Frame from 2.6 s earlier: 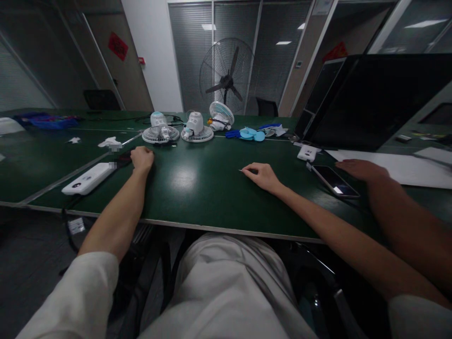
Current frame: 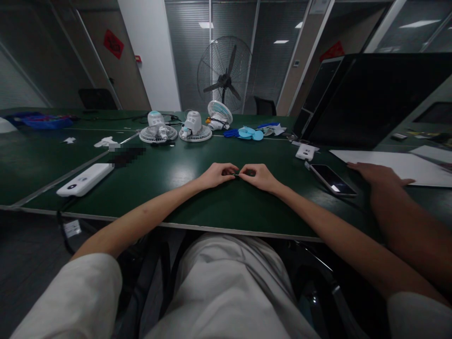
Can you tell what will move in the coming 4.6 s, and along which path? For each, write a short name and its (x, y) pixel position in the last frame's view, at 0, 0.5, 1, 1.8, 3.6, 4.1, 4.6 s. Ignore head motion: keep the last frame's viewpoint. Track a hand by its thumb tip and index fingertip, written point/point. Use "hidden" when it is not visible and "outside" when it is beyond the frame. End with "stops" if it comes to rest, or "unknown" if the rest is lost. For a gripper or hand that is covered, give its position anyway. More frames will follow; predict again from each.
thin metal pick tool: (238, 174) (243, 166) (241, 168) stops
small dark plastic part: (232, 173) (233, 172) (218, 168) (154, 154) (144, 155) stops
left hand: (234, 178)/(238, 172) (232, 176)/(236, 168) (215, 170)/(219, 168) (155, 156)/(154, 153) unknown
right hand: (241, 176)/(240, 177) (244, 167)/(244, 167) (243, 169)/(243, 169) stops

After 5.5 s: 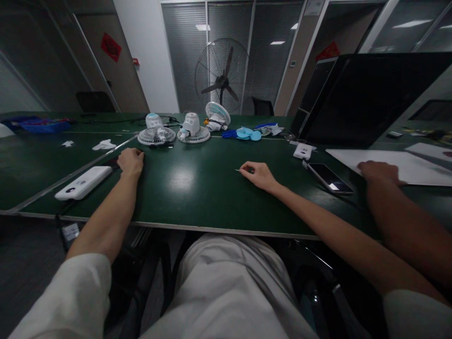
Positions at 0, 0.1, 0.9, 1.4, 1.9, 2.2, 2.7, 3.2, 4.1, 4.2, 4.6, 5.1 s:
small dark plastic part: hidden hidden hidden hidden (188, 161) (230, 174) (232, 176) (232, 176) (233, 176) (233, 176) (232, 177) (165, 155)
left hand: (144, 155)/(141, 156) (143, 154)/(139, 156) (144, 156)/(139, 155) (146, 154)/(140, 155) (189, 159)/(186, 160) (229, 171)/(228, 173) (230, 178)/(231, 176) (229, 177)/(231, 176) (231, 178)/(231, 176) (231, 178)/(231, 176) (229, 180)/(232, 177) (164, 158)/(164, 156)

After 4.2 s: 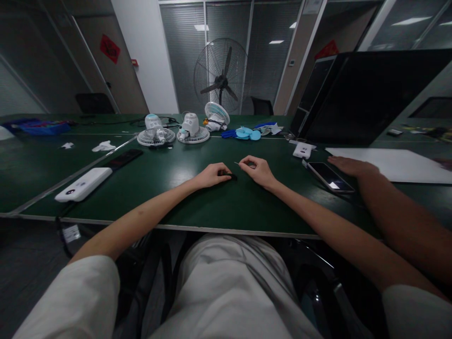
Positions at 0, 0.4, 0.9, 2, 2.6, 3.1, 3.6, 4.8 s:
small dark plastic part: (233, 176) (232, 177) (165, 156) (150, 157) (150, 157) hidden hidden hidden
left hand: (231, 178)/(231, 176) (229, 181)/(232, 177) (164, 159)/(164, 157) (147, 152)/(144, 152) (150, 155)/(148, 152) (152, 154)/(151, 154) (153, 154)/(151, 154) (162, 156)/(163, 154)

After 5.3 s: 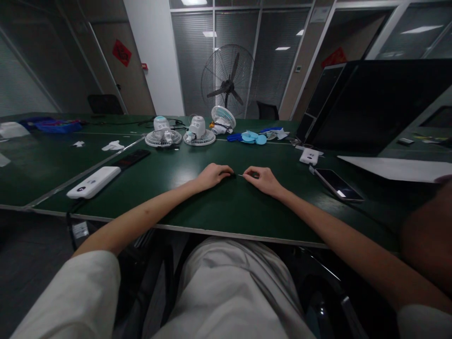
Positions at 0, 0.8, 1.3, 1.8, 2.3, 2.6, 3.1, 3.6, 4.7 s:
small dark plastic part: (233, 174) (235, 179) (234, 180) (233, 179) (234, 179) (233, 180) (234, 179) (219, 171) (179, 158)
left hand: (229, 175)/(234, 174) (234, 183)/(236, 179) (234, 183)/(236, 180) (235, 183)/(235, 181) (234, 184)/(235, 180) (233, 184)/(235, 180) (234, 185)/(235, 182) (215, 173)/(219, 171) (172, 161)/(171, 161)

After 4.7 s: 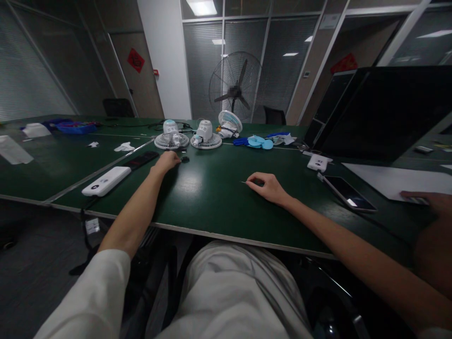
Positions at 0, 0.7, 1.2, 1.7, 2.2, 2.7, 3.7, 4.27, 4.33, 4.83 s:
left hand: (179, 163)/(178, 163) (185, 157)/(184, 157) (182, 158)/(180, 157) (173, 157)/(171, 157) (173, 156)/(171, 159) (178, 157)/(174, 157) (172, 159)/(174, 156) stops

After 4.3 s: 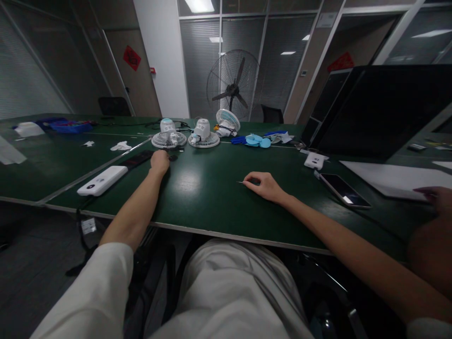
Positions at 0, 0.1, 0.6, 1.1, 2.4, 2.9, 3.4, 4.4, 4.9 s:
small dark plastic part: hidden hidden hidden (176, 156) (176, 156) (233, 179) (237, 183) (236, 185) (181, 158)
left hand: (167, 159)/(169, 158) (167, 159)/(168, 158) (168, 156)/(169, 155) (174, 155)/(173, 153) (174, 157)/(173, 156) (230, 180)/(232, 178) (236, 186)/(237, 182) (234, 189)/(238, 185) (179, 160)/(181, 157)

